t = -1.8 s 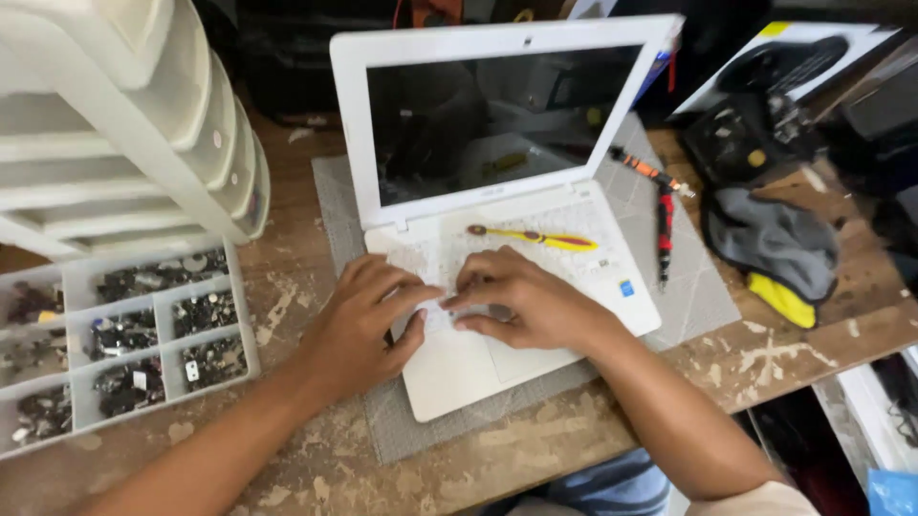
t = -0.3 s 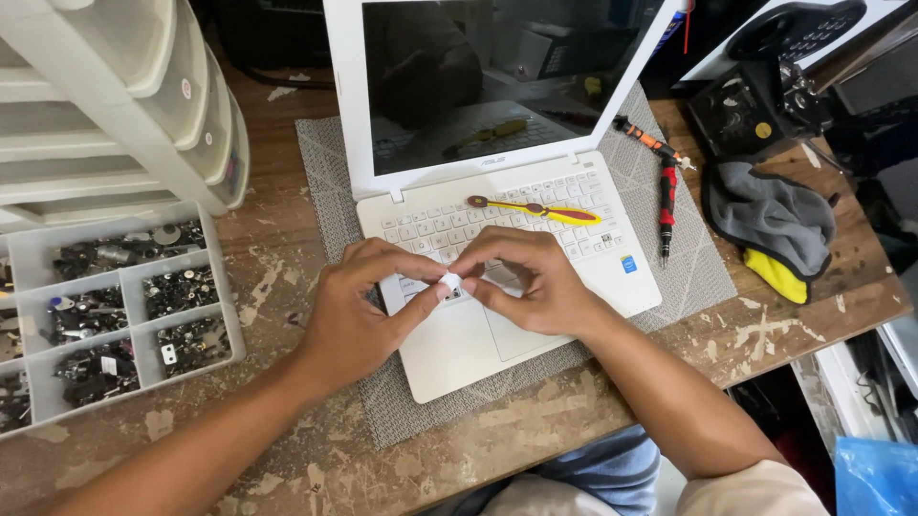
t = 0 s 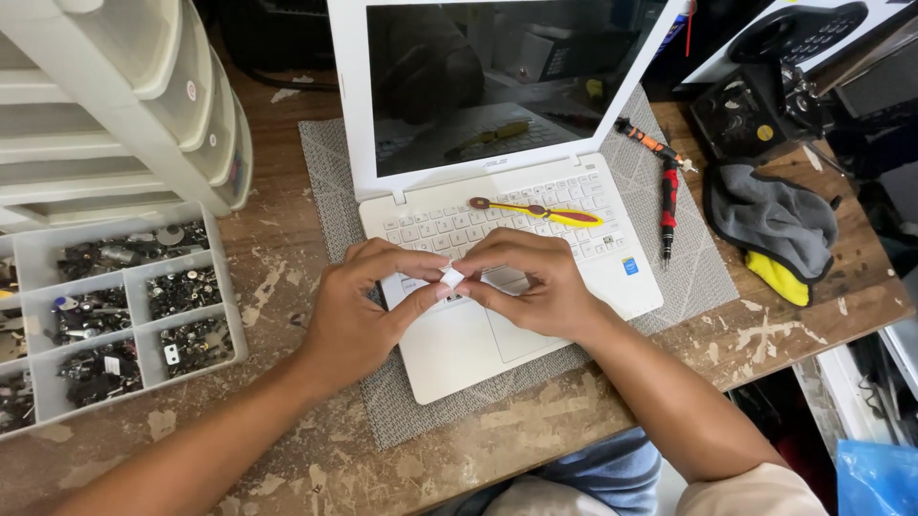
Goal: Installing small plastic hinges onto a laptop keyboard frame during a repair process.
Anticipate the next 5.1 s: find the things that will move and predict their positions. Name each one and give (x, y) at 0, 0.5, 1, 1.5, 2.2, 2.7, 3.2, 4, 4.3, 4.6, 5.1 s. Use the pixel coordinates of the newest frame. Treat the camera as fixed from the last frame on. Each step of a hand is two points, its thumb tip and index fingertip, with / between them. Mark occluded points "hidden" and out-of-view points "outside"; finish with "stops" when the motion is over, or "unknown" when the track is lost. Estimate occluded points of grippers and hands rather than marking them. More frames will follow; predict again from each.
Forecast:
left hand: (443, 291)/(445, 266) (443, 297)/(447, 269) (445, 295)/(446, 274) (439, 287)/(442, 282) (418, 274)/(429, 269) (417, 280)/(431, 275) (427, 306)/(441, 310) (412, 288)/(433, 277) (415, 289)/(437, 278) (432, 299)/(450, 284) (442, 297)/(449, 294)
right hand: (461, 285)/(454, 269) (463, 289)/(455, 271) (457, 288)/(450, 278) (455, 285)/(446, 277) (458, 295)/(448, 277) (454, 287)/(454, 280) (458, 285)/(461, 285) (456, 299)/(453, 296) (459, 279)/(450, 282) stops

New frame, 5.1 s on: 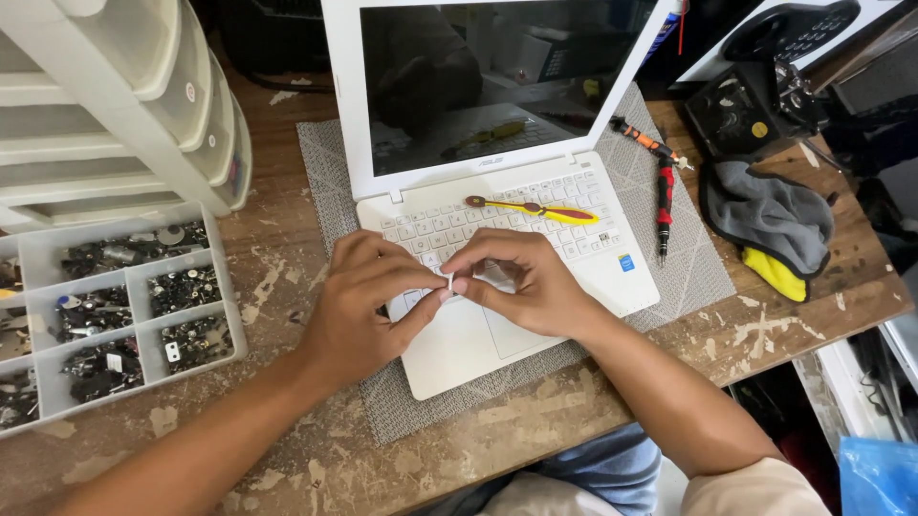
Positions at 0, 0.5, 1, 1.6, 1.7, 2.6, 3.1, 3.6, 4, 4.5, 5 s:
left hand: (439, 292)/(445, 289) (434, 294)/(444, 274) (440, 303)/(445, 286) (409, 289)/(431, 297) (404, 290)/(429, 298) (411, 290)/(427, 303) (420, 310)/(442, 294) (408, 286)/(445, 275) (410, 283)/(436, 263) (448, 303)/(443, 287) (449, 304)/(444, 284)
right hand: (456, 285)/(443, 272) (462, 279)/(448, 253) (459, 281)/(448, 244) (463, 278)/(446, 261) (455, 291)/(437, 274) (465, 272)/(443, 269) (459, 268)/(451, 262) (455, 298)/(445, 280) (449, 295)/(439, 283) (457, 278)/(462, 269) (462, 285)/(458, 273)

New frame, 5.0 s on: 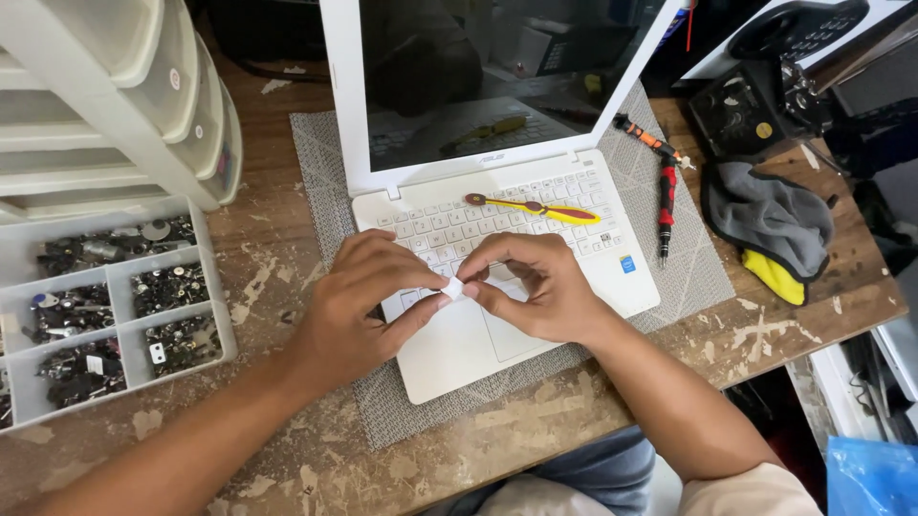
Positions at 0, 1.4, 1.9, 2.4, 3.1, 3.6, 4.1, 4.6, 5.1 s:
left hand: (449, 307)/(444, 286) (442, 306)/(445, 288) (442, 304)/(443, 291) (437, 301)/(434, 287) (435, 296)/(442, 277) (439, 298)/(444, 280) (434, 297)/(442, 277) (433, 293)/(442, 269) (428, 292)/(443, 268)
right hand: (463, 287)/(459, 275) (453, 295)/(446, 292) (455, 294)/(446, 294) (450, 295)/(437, 296) (454, 285)/(442, 285) (446, 286)/(443, 285) (451, 283)/(444, 283) (453, 281)/(445, 271) (455, 280)/(445, 275)

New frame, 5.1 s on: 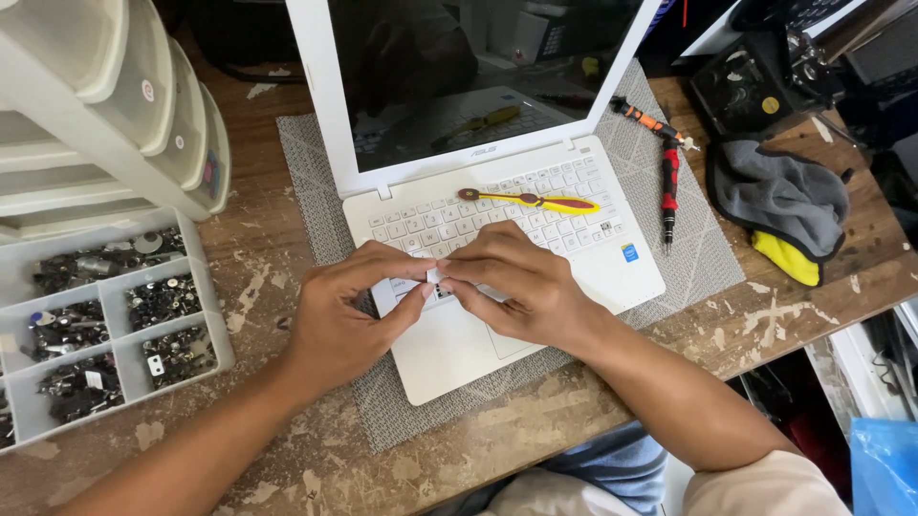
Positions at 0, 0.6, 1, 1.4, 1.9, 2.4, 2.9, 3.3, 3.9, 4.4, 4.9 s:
small white keycap: (433, 275) (438, 275) (439, 275) (437, 275) (425, 292) (431, 273) (435, 272) (434, 272) (424, 265) (433, 269) (431, 271)
tiny white plastic key hinge: hidden (451, 263) (451, 262) (442, 259) (446, 270) (441, 262) (442, 264) (439, 260) (435, 253) hidden hidden
left hand: (421, 292)/(433, 268) (425, 294)/(435, 270) (431, 294)/(435, 269) (427, 293)/(436, 270) (418, 297)/(423, 292) (429, 286)/(434, 265) (430, 292)/(434, 261) (430, 291)/(429, 271) (426, 290)/(430, 257) (427, 285)/(438, 257) (427, 285)/(438, 263)
right hand: (447, 280)/(435, 275) (460, 262)/(452, 261) (458, 271)/(451, 251) (453, 272)/(444, 258) (453, 274)/(445, 261) (450, 273)/(443, 252) (447, 266)/(436, 253) (450, 269)/(435, 258) (441, 280)/(435, 255) (436, 279)/(437, 258) (440, 280)/(440, 278)

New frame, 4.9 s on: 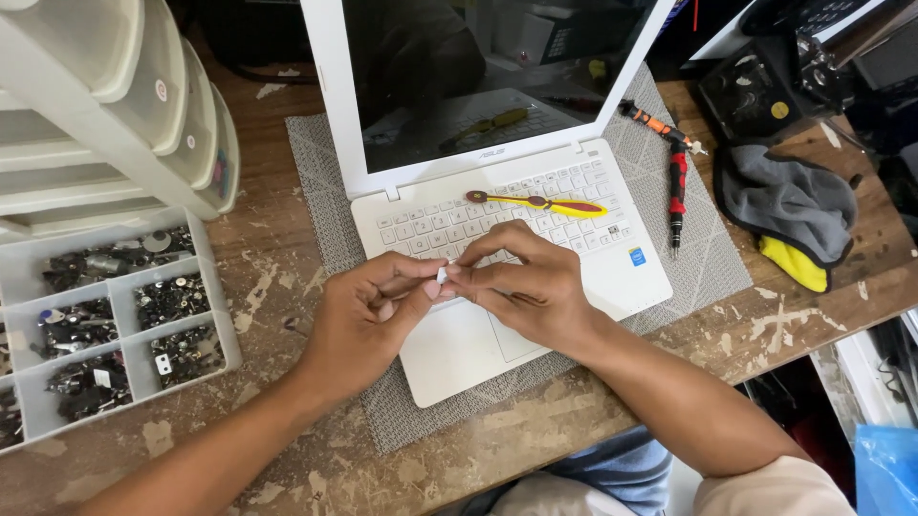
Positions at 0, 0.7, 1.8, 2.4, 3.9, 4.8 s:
small white keycap: (442, 274) (440, 280) (442, 278) (449, 273) (448, 287) (451, 291)
left hand: (439, 288)/(449, 265) (437, 292)/(444, 274) (433, 298)/(441, 277) (434, 284)/(442, 261) (424, 276)/(429, 273) (424, 278)/(432, 273)
right hand: (452, 283)/(452, 282) (450, 278)/(446, 258) (458, 263)/(451, 268) (450, 290)/(449, 263) (455, 287)/(444, 285) (457, 290)/(454, 286)

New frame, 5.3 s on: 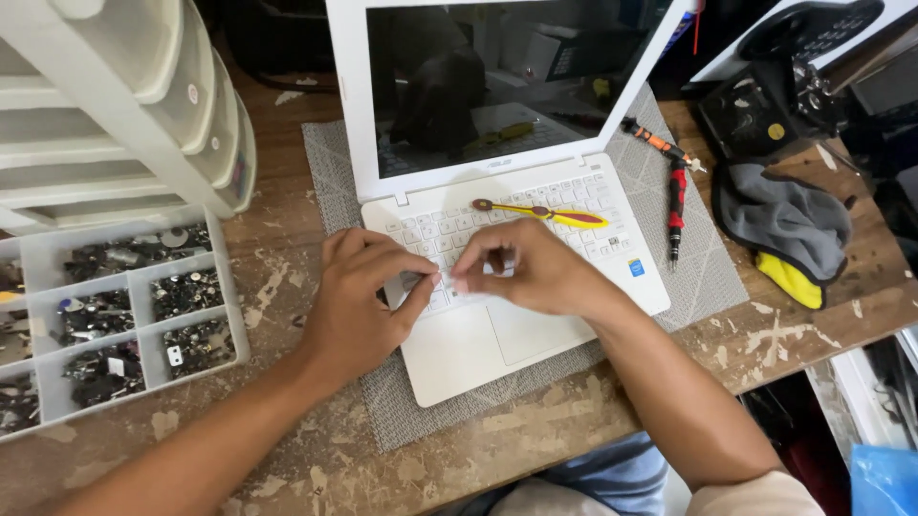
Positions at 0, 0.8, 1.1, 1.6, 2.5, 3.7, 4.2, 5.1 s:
left hand: (426, 281)/(433, 277) (431, 289)/(437, 282) (441, 306)/(445, 283) (426, 287)/(436, 280) (408, 289)/(436, 303) (405, 299)/(435, 308) (412, 296)/(436, 306) (412, 293)/(439, 274)

